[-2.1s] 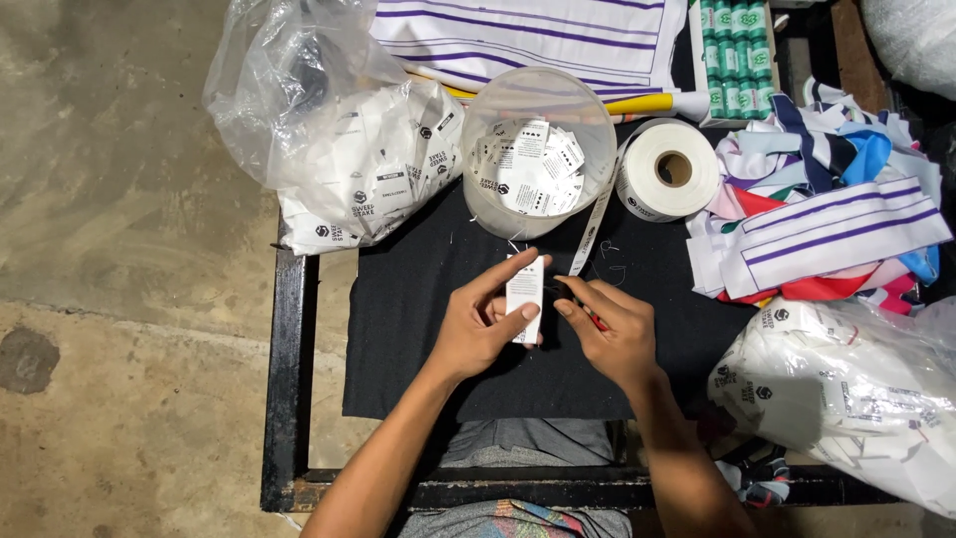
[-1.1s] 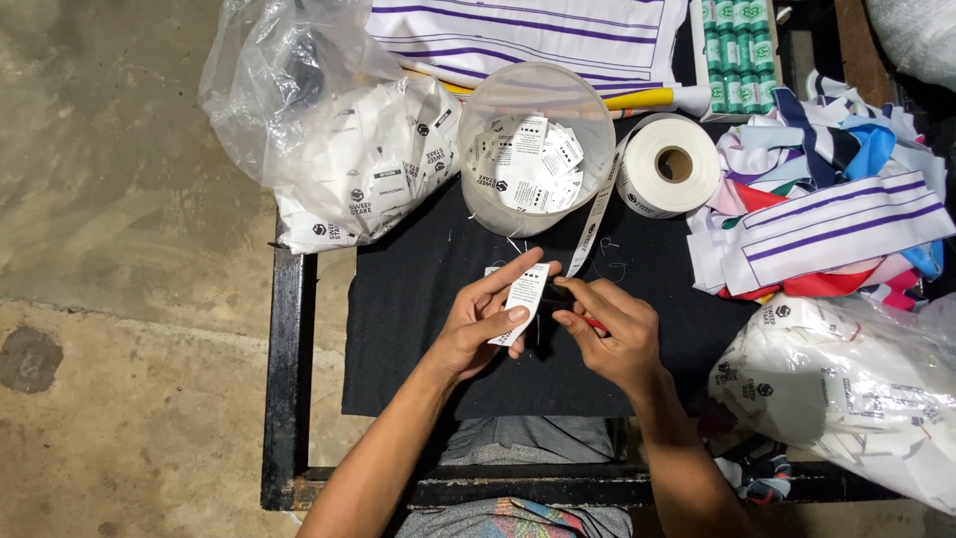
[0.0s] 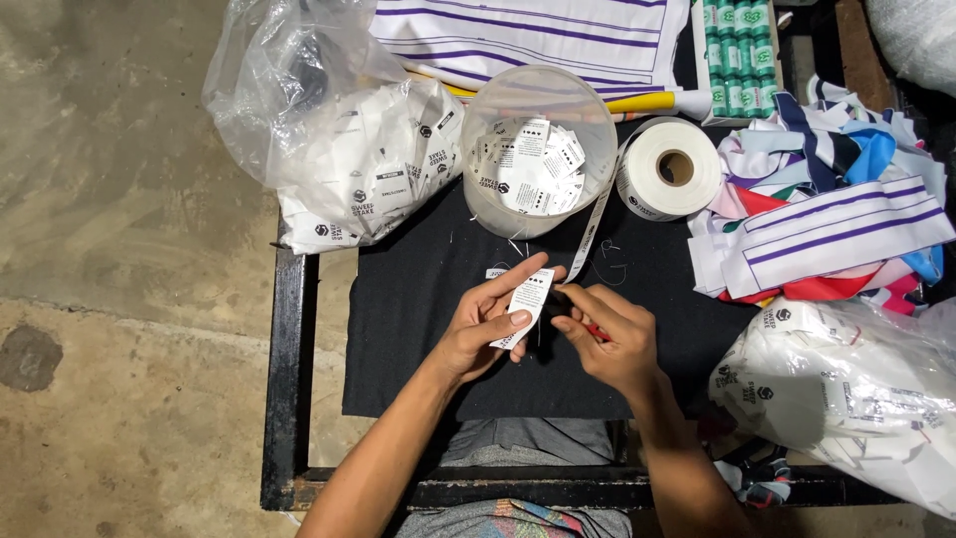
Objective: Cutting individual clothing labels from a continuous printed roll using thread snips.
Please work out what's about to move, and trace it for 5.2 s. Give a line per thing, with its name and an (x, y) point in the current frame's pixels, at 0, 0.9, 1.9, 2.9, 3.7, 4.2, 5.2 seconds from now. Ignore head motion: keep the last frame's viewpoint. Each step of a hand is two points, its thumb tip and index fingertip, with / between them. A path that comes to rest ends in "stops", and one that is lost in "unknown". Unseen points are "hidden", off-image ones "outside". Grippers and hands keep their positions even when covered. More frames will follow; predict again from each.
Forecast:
red and green thread snips: (586, 320) (585, 320) (581, 303) (590, 313) (595, 291) (591, 317) (564, 298)
white printed clothing label: (523, 309) (525, 314) (522, 297) (528, 303) (530, 302) (544, 308) (522, 295)
left hand: (528, 316)/(544, 252) (525, 321)/(548, 258) (539, 306)/(537, 261) (539, 319)/(543, 263) (541, 311)/(546, 262) (543, 310)/(539, 256) (513, 284)/(512, 275)
right hand: (554, 311)/(556, 286) (554, 310)/(560, 291) (561, 298)/(554, 286) (559, 298)/(552, 286) (587, 295)/(571, 285) (556, 309)/(555, 313) (560, 295)/(541, 282)

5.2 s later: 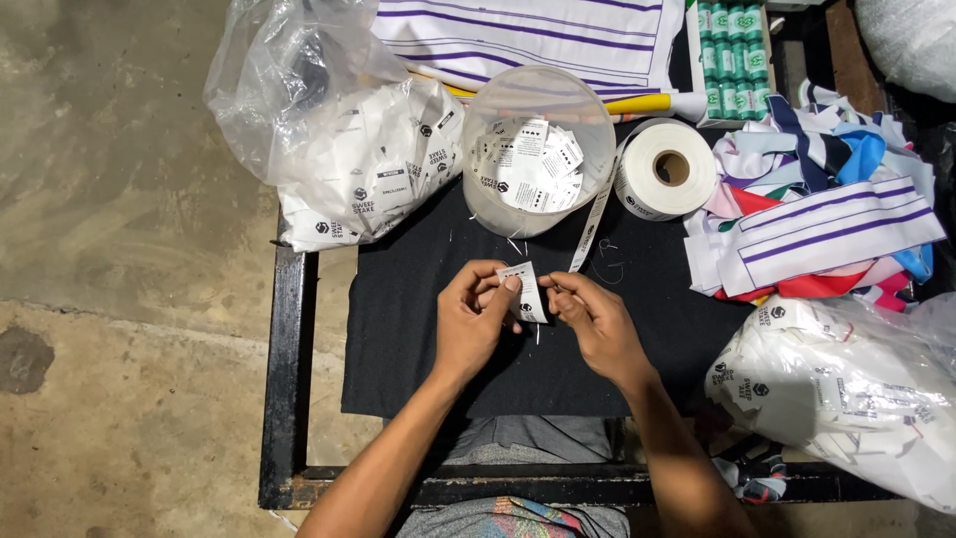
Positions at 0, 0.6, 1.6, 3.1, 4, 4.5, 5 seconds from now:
red and green thread snips: (565, 296) (566, 299) (568, 303) (559, 295) (544, 284) (566, 314) (582, 315)
white printed clothing label: (523, 293) (524, 289) (524, 295) (516, 287) (571, 122) hidden hidden
left hand: (514, 282)/(513, 273) (525, 281)/(519, 263) (526, 284)/(522, 273) (515, 277)/(511, 270) (535, 137)/(547, 111) (535, 171)/(547, 169) (524, 297)/(530, 310)
right hand: (561, 292)/(541, 280) (549, 294)/(538, 279) (547, 296)/(539, 279) (551, 289)/(536, 280) (559, 291)/(534, 288) (534, 317)/(539, 306) (551, 326)/(554, 317)

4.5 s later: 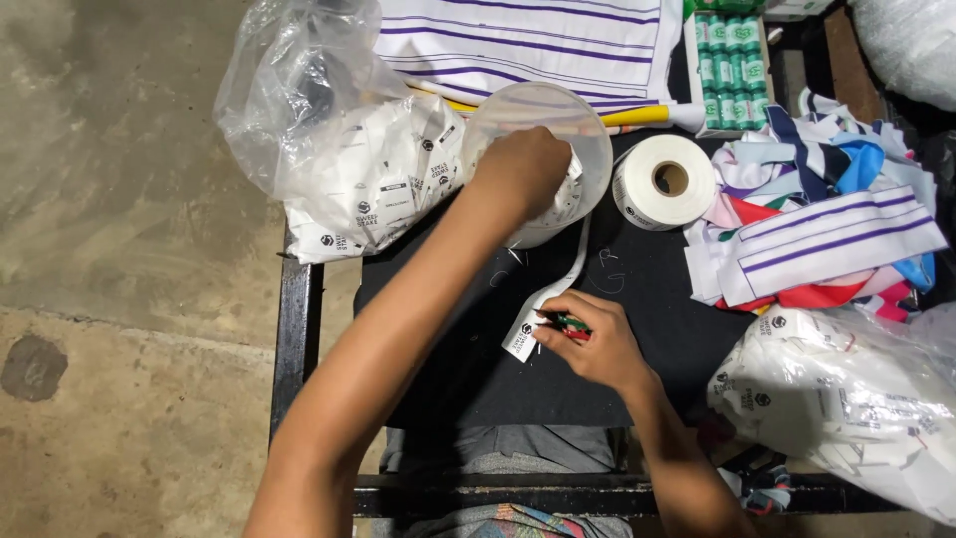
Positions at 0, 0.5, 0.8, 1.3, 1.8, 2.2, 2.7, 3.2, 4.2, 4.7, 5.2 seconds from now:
red and green thread snips: (563, 323) (580, 324) (580, 334) (608, 303) (610, 298) (638, 287) (609, 305) (575, 297) (568, 310) stops
roll of white printed label tape: (665, 182) (660, 182) (654, 183) stops
left hand: (534, 181)/(546, 180) (522, 306)/(527, 319) (545, 303)/(550, 288) (543, 319)/(537, 275) (540, 322)/(541, 294) (537, 315)/(545, 296) (540, 308)/(546, 283) (537, 317)/(540, 286) (541, 317)/(549, 285) stops
right hand: (532, 326)/(537, 315) (549, 335)/(552, 326) (541, 351)/(547, 343) (570, 297)/(582, 304) (575, 298)/(588, 303) (619, 282)/(610, 274) (584, 305)/(569, 294) (587, 301)/(557, 290) (579, 314)/(555, 308) stops

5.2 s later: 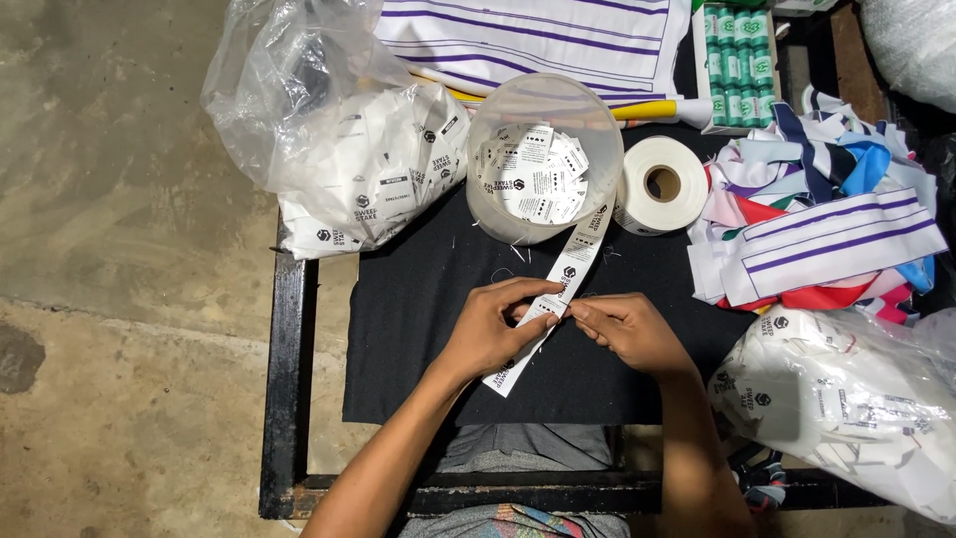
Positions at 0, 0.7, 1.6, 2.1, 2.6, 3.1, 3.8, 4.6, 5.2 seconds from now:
red and green thread snips: (568, 306) (567, 307) (567, 307) (571, 342) (524, 296) (510, 273) (515, 291) (554, 295) (557, 306)
left hand: (551, 319)/(560, 289) (552, 319)/(564, 289) (551, 321)/(561, 291) (555, 318)/(564, 305) (546, 300)/(553, 308) (505, 292)/(532, 265) (474, 266)/(544, 306) (553, 297)/(569, 287) (553, 301)/(564, 313)
right hand: (578, 310)/(557, 302) (579, 310)/(556, 303) (581, 311)/(557, 309) (592, 327)/(585, 319) (597, 289)/(605, 284) (599, 289)/(607, 271) (580, 306)/(584, 274) (587, 322)/(596, 295) (599, 328)/(603, 295)

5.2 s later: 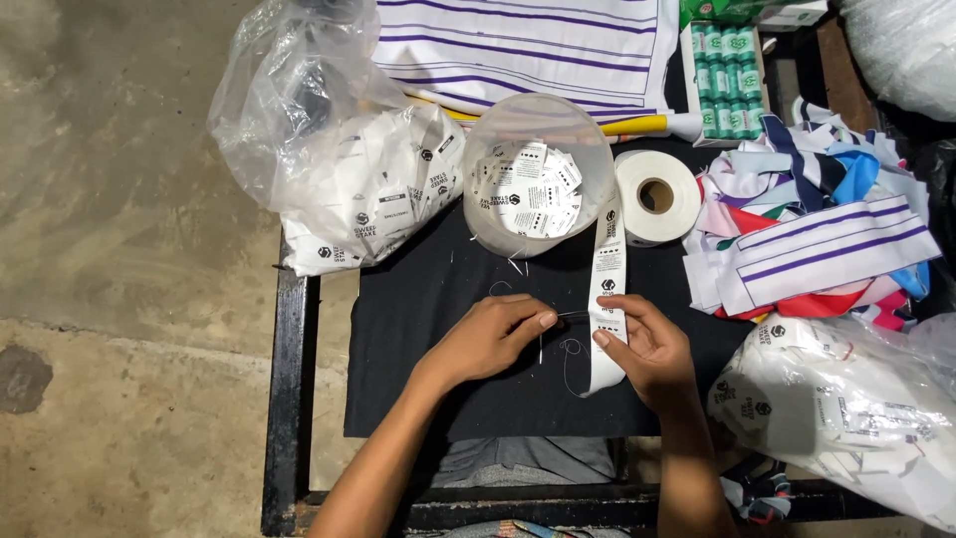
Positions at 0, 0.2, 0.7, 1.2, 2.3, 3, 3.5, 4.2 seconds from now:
left hand: (551, 313)/(562, 324) (544, 312)/(552, 322) (555, 326)/(574, 318) (560, 325)/(574, 329) (561, 337)/(573, 329) stops
right hand: (598, 339)/(602, 306) (599, 337)/(604, 305) (597, 337)/(597, 308) (591, 348)/(590, 312) (583, 353)/(582, 315) (583, 354)/(581, 314) (578, 356)/(575, 313) (577, 357)/(580, 305)

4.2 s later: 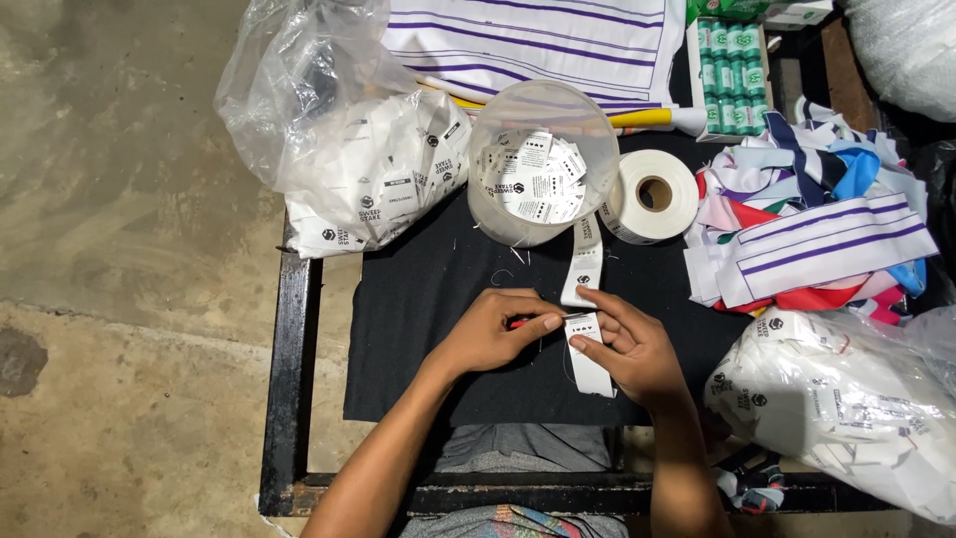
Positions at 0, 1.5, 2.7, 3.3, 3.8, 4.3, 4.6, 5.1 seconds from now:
red and green thread snips: (550, 315) (526, 296) (526, 291) (521, 282) (515, 275) (504, 281) (495, 277) (506, 285)
white printed clothing label: (589, 353) (535, 150) (531, 172) stops
roll of white printed label tape: (651, 196) (651, 196) hidden (652, 195) (650, 205) (637, 227) (638, 218) (662, 201)
left hand: (559, 321)/(572, 316) (531, 303)/(532, 283) (531, 300)/(533, 282) (526, 287)/(527, 279) (519, 280)/(524, 289) (534, 303)/(523, 302) (530, 297)/(518, 294) (537, 316)/(524, 305)
right hand: (576, 346)/(579, 294) (560, 170)/(541, 137) (548, 122)/(535, 118) (589, 249)/(597, 223) (565, 283)/(553, 273) (576, 325)/(570, 325) (614, 284)/(601, 287) (623, 288)/(604, 285)

